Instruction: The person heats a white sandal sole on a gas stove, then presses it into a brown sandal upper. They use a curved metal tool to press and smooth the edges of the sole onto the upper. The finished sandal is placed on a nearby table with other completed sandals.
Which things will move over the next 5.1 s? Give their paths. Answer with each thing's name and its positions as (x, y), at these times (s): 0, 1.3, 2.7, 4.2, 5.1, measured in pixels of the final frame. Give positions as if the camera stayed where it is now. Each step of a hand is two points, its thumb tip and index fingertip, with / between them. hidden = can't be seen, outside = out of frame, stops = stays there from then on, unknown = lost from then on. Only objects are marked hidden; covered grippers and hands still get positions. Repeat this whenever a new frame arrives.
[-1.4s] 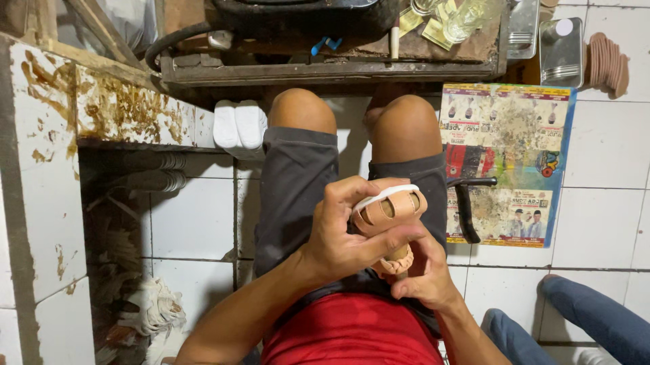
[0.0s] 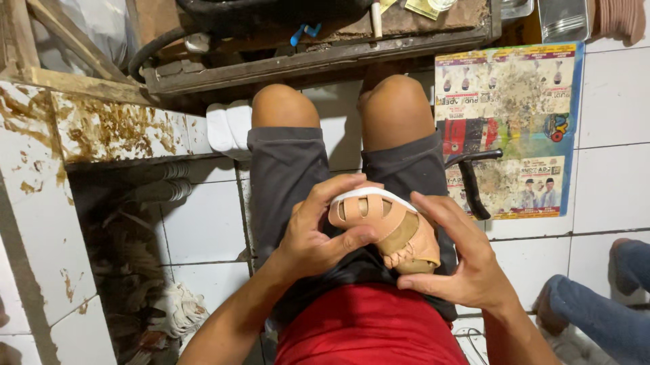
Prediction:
tan sandal with white sole: (386, 227) (469, 183) (452, 76) (351, 199) (184, 196)
left hand: (372, 237)/(357, 178) (367, 229)/(349, 150) (446, 50)/(467, 55) (304, 224)/(375, 169) (175, 237)/(136, 172)
right hand: (400, 283)/(416, 198) (510, 212)/(501, 176) (475, 116)/(446, 111) (376, 152)/(353, 112) (234, 142)/(212, 108)

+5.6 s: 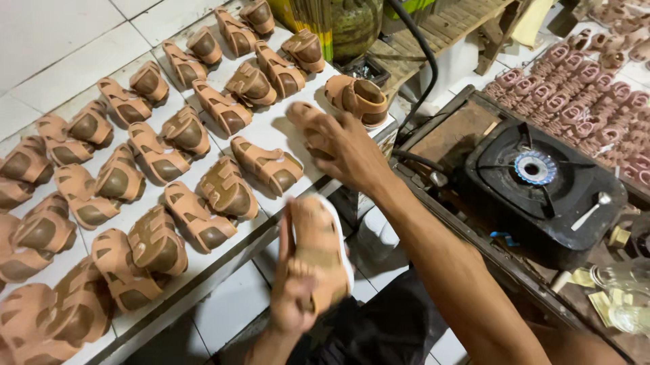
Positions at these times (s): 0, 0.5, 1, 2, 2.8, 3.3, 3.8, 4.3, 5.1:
tan sandal with white sole: (319, 251) (318, 134) (320, 128) hidden (361, 147) stops
tan sandal upper on a last: (313, 130) (526, 324) (542, 348) (615, 361) (592, 329) (586, 322) (591, 327) (599, 264) (549, 150)
white sandal sole: hidden hidden hidden (388, 224) (553, 150) (546, 145) (560, 134) (542, 155) (502, 273)
left hand: (314, 283)/(290, 200) (308, 122)/(281, 107) (317, 121)/(295, 102) (395, 232)/(390, 221) (538, 163)/(541, 132) (560, 150)/(548, 114) (542, 155)/(546, 123) (536, 176)/(541, 119) (514, 263)/(520, 265)
right hand: (314, 163)/(318, 115) (584, 310)/(526, 273) (596, 336)/(544, 308) outside/(645, 333) outside/(612, 302) outside/(613, 299) outside/(619, 304) (643, 259)/(619, 249) (547, 140)/(570, 138)

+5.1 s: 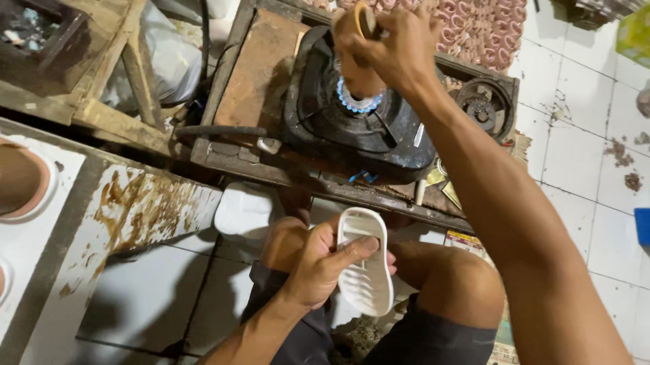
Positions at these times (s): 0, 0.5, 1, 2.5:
tan sandal upper on a last: (357, 51) (359, 58) (477, 192) outside
white sandal sole: (364, 262) (362, 227) (360, 223) (400, 340)
left hand: (370, 244)/(377, 237) (342, 201)/(373, 191) (331, 190)/(362, 168) (397, 340)/(416, 301)
right hand: (349, 44)/(371, 30) (345, 44)/(365, 36) (518, 172)/(469, 155) outside/(456, 341)

